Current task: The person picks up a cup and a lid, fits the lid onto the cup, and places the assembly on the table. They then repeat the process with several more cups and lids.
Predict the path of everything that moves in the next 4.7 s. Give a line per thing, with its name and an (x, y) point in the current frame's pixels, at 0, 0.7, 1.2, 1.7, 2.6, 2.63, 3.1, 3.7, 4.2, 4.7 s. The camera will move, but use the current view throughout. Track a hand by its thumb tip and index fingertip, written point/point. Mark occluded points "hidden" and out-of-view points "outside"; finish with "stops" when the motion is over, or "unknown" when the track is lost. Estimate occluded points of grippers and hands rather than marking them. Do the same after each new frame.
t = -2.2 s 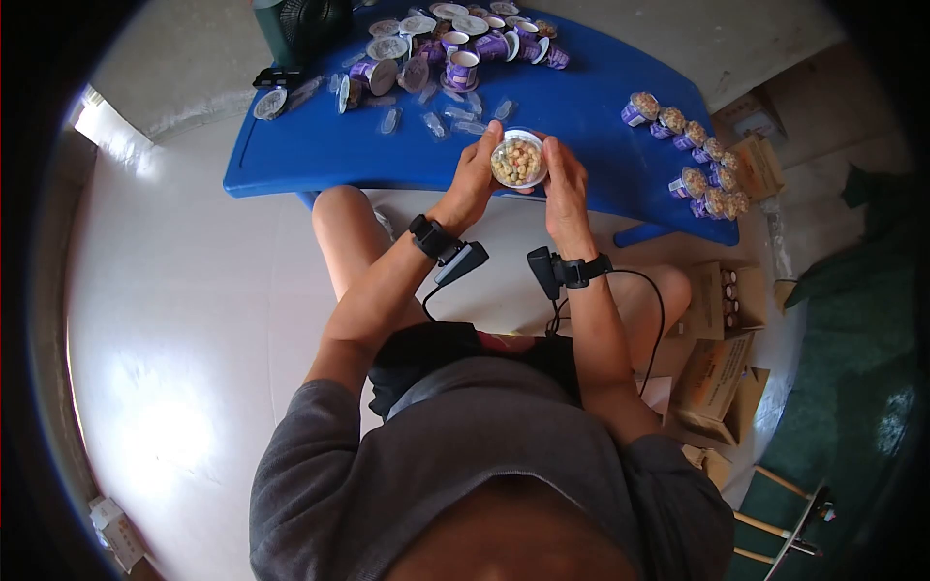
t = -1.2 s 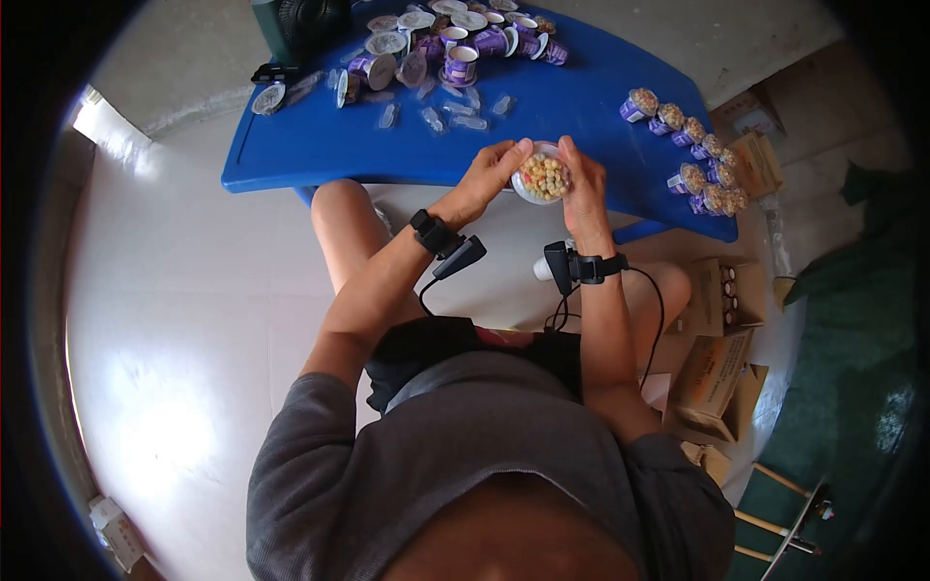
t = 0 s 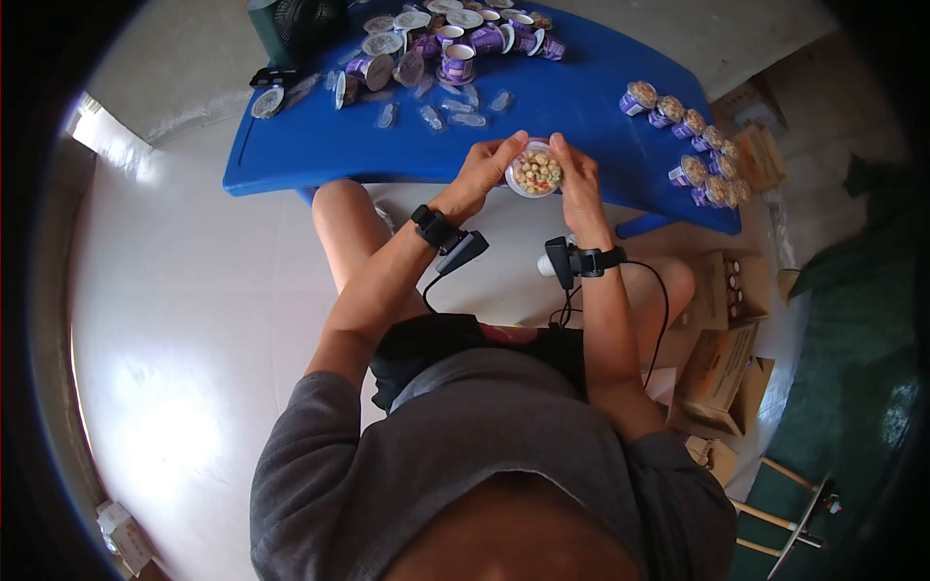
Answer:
purple cup with snack-filled dome lid: (535, 170) (532, 155) (535, 166) (532, 163) (536, 146) (536, 146) (531, 140) (537, 151) (529, 148) (614, 135)
left hand: (523, 134)/(531, 155) (508, 120)/(535, 140) (521, 132)/(535, 154) (514, 126)/(532, 149) (551, 180)/(538, 135) (550, 178)/(535, 134) (544, 170)/(525, 126) (515, 129)/(545, 143) (506, 129)/(527, 140) (514, 130)/(517, 132)
right hand: (553, 140)/(532, 148) (568, 139)/(540, 142) (556, 139)/(537, 147) (559, 145)/(539, 151) (549, 150)/(551, 119) (548, 149)/(550, 120) (568, 138)/(573, 114) (539, 142)/(556, 119) (548, 136)/(547, 117) (601, 139)/(615, 117)

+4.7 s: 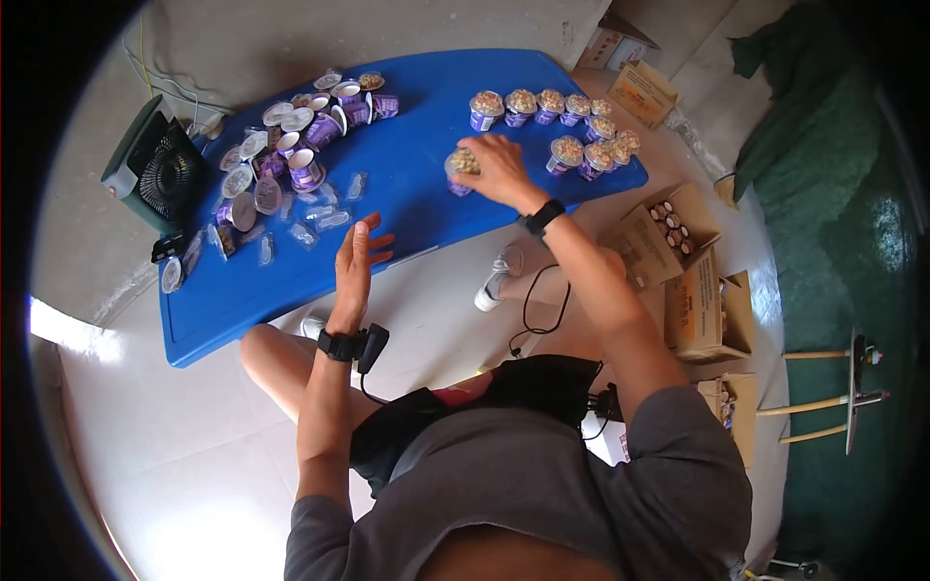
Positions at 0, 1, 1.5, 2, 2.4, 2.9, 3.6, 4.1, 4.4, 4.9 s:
purple cup with snack-filled dome lid: (462, 168) (564, 127) stops
purple sealed cup: (305, 170) (305, 170) (303, 170) (317, 231) (362, 231) (355, 226) (355, 225) (347, 231) stops
clear dome lid filled with snacks: (222, 240) (222, 240) (222, 240) (222, 240) (222, 240) (222, 240) (222, 240) (222, 240) (229, 221) (341, 181)
small plastic spoon in clear wrapper: (356, 186) (356, 186) (356, 186) (356, 180) (355, 176) (348, 225) stops
left hand: (359, 224)/(373, 215) (360, 224)/(365, 221) (337, 233)/(335, 229) (336, 233)/(297, 221) (380, 250)/(338, 215) (378, 243)/(340, 217) (382, 247)/(336, 216) (251, 245)/(238, 238) (238, 245)/(224, 240) (298, 228)/(307, 218)
right hand: (454, 178)/(459, 148) (445, 133)/(446, 120) (291, 172)/(290, 152) (332, 186)/(339, 203) (355, 193)/(359, 173) (376, 219)/(352, 205) (362, 224)/(355, 208) (356, 213)/(355, 200) (354, 204)/(352, 190) (337, 199)/(342, 158)

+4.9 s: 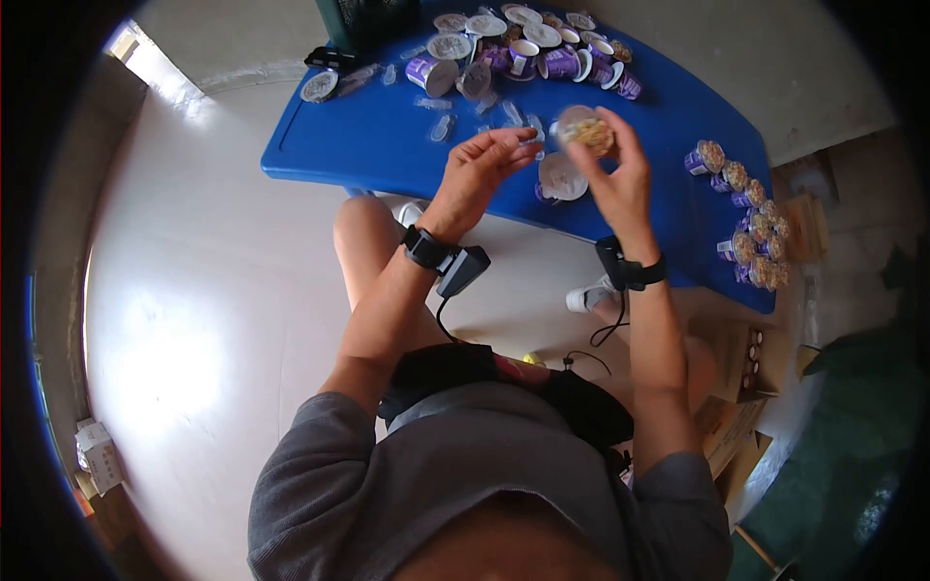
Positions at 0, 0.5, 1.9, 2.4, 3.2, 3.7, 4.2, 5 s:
purple sealed cup: (559, 179) (554, 182) (559, 185) (561, 187) (559, 177) (575, 193) (570, 199) (586, 212)
clear dome lid filled with snacks: (584, 134) (567, 169) (565, 176) (565, 173) (573, 168) (594, 171) (584, 177) (583, 232)
left hand: (513, 142)/(525, 137) (524, 160)/(535, 158) (543, 164)/(554, 152) (554, 188)/(550, 149) (559, 197)/(548, 148) (566, 193)/(578, 157) (543, 163)/(585, 178) (568, 187)/(593, 180)
right hand: (572, 147)/(598, 114) (564, 182)/(582, 151) (591, 166)/(575, 161) (592, 182)/(587, 158) (573, 179)/(584, 164) (618, 197)/(623, 167) (578, 207)/(612, 177) (626, 214)/(595, 192)

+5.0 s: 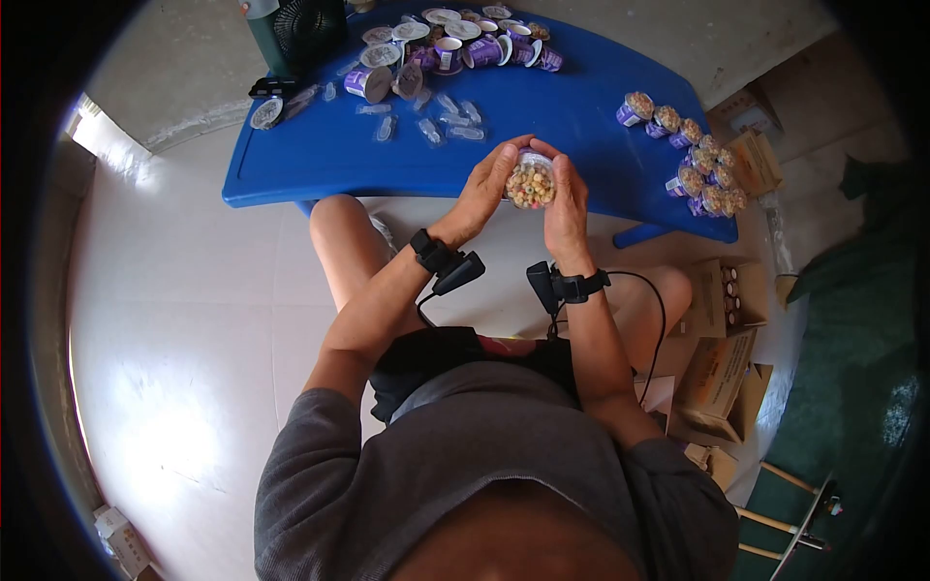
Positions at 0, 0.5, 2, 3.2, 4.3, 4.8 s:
purple sealed cup: (530, 168) (528, 176) (538, 179) (530, 188) (530, 173) (534, 186)
left hand: (507, 146)/(530, 140) (520, 150)/(534, 159) (517, 147)/(541, 170) (517, 147)/(537, 172) (511, 148)/(528, 161) (522, 154)/(534, 170)
right hand: (565, 157)/(534, 148) (552, 155)/(540, 150) (572, 155)/(549, 166) (553, 154)/(532, 167) (552, 146)/(521, 159) (550, 153)/(534, 167)

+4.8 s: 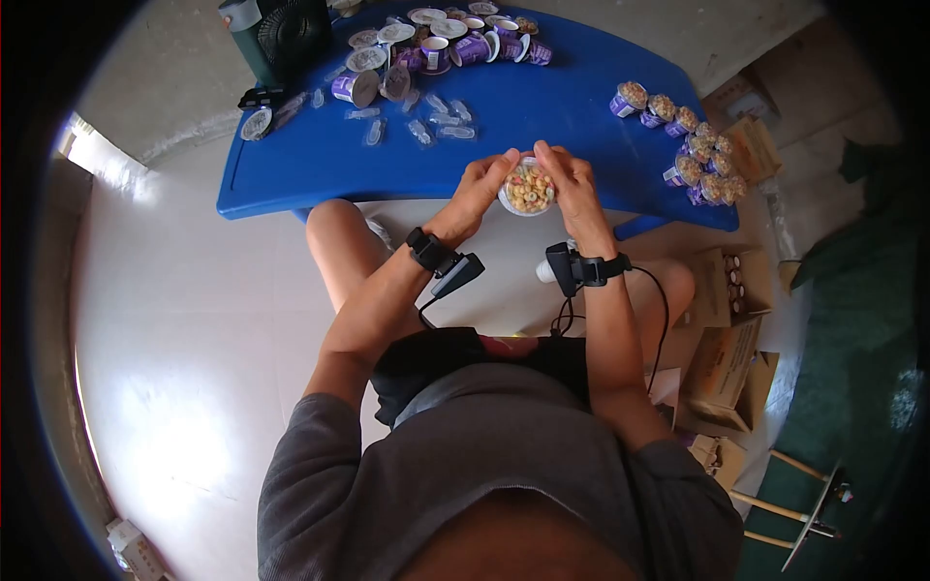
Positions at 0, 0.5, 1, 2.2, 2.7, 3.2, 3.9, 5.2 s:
purple sealed cup: (526, 183) (518, 189) (518, 171) (622, 156) (623, 158) (623, 158) (624, 149) hidden
clear dome lid filled with snacks: (529, 189) (520, 187) (536, 156) (629, 145) (627, 148) (627, 148) (625, 133) hidden
left hand: (512, 151)/(526, 167) (506, 148)/(523, 166) (545, 194)/(522, 151) (531, 183)/(524, 169) (529, 184)/(523, 172) (524, 180)/(519, 171) (526, 183)/(521, 173) (481, 152)/(474, 143)
right hand: (541, 148)/(526, 164) (534, 156)/(527, 170) (566, 149)/(553, 141) (626, 149)/(643, 136) (668, 173)/(683, 150) (697, 169)/(709, 151) (618, 148)/(630, 119) (538, 58)/(543, 60)

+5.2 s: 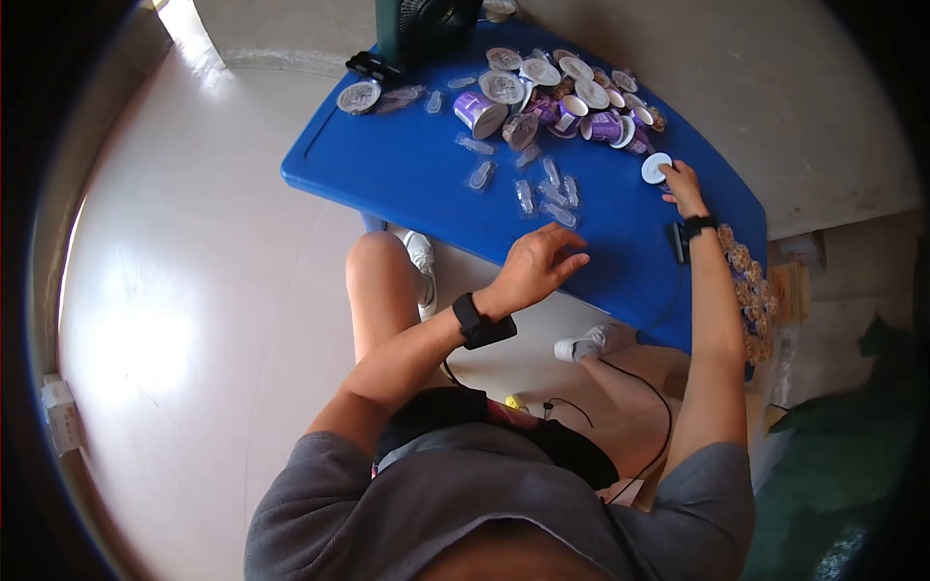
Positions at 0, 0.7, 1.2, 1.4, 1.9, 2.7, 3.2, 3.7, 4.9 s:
purple sealed cup: (658, 171) (651, 271) (651, 271) (651, 271) (622, 257) (581, 238) stops
clear dome lid filled with snacks: (520, 129) (520, 129) (520, 129) (520, 129) (520, 129) (520, 129) (520, 129) (520, 129) (585, 225)
small plastic spoon in clear wrapper: (571, 190) (572, 186) (673, 199) (702, 222) (652, 245) (586, 235) (582, 234) (584, 236) hidden
left hand: (584, 261)/(580, 246) (586, 287)/(585, 273) (591, 288)/(589, 277) (593, 289)/(591, 279) (601, 278)/(620, 237) (565, 259)/(567, 219) (566, 259)/(568, 220) (547, 242)/(555, 207) (564, 220)/(568, 216)
right hand: (658, 164)/(659, 166) (565, 223)/(568, 215) (673, 213)/(669, 210) (704, 233)/(701, 231) (651, 256)/(650, 253) (604, 239)/(603, 234) (584, 250)/(589, 228) (592, 170)/(586, 145) (617, 239)/(610, 222)

